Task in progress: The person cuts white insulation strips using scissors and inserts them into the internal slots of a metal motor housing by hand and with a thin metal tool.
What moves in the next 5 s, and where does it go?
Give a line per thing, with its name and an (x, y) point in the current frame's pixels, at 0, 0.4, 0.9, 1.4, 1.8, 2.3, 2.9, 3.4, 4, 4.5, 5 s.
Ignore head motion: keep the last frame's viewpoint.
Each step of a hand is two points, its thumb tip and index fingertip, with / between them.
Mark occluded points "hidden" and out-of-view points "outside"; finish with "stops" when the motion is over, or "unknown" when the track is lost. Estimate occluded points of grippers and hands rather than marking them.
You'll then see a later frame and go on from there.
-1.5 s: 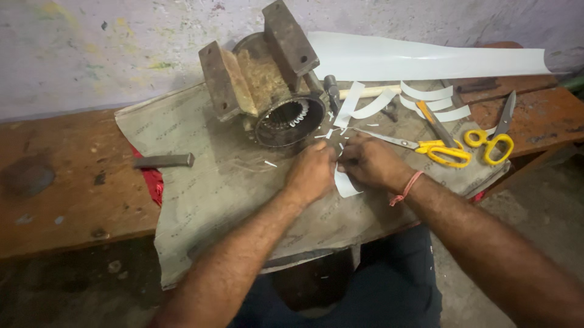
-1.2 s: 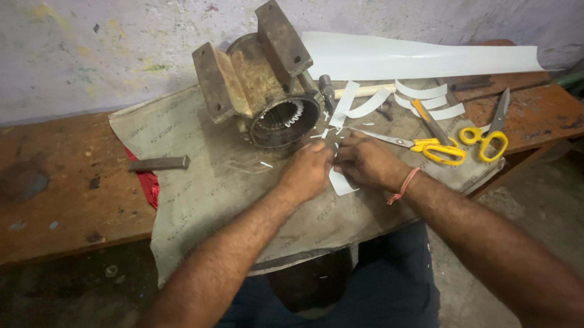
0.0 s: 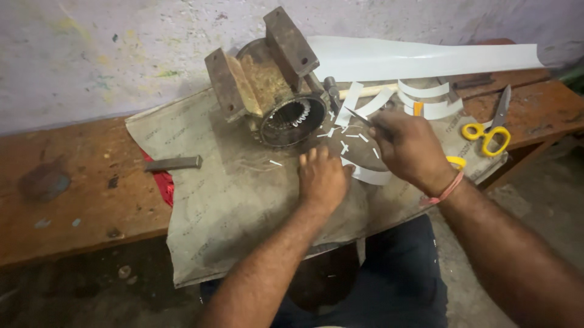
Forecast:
long-bladed yellow-handled scissors: (406, 141) (427, 155) (411, 154) (414, 183) (414, 186) (413, 176) (409, 180) (413, 183) (416, 184) (439, 138) (429, 134)
white insulation strip: (365, 173) (361, 172) (347, 164) (349, 167) (352, 164) (352, 163) (365, 164) (371, 165) (365, 165) (361, 145) (316, 150)
left hand: (356, 171)/(339, 166) (350, 180)/(339, 166) (347, 175)/(339, 166) (349, 178)/(341, 169) (351, 174)/(342, 168) (338, 158)/(330, 158) (338, 167)/(332, 161) (326, 165)/(346, 147) (338, 163)/(338, 153) (334, 161)/(334, 158) (298, 156)/(298, 152)
right hand: (373, 132)/(372, 127) (362, 162)/(369, 156) (351, 151)/(352, 150) (354, 165)/(359, 162) (362, 161)/(366, 161) (359, 164)/(355, 157) (355, 176)/(350, 168) (351, 178)/(346, 170) (361, 189)/(351, 177) (388, 134)/(380, 124) (332, 162)/(329, 155)

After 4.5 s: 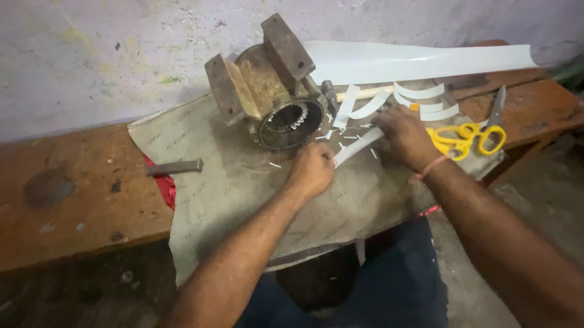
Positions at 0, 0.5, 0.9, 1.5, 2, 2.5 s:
white insulation strip: (358, 146) (313, 152) (302, 113) (292, 111) (285, 115) (282, 113)
left hand: (332, 163)/(332, 159) (297, 158)/(296, 154) (279, 155)/(276, 157) (282, 159)/(279, 160) stops
right hand: (383, 135)/(375, 125) (329, 163)/(326, 156) (307, 127)/(309, 126) (291, 135)/(282, 120) (293, 133)/(283, 121) (293, 133)/(284, 126)

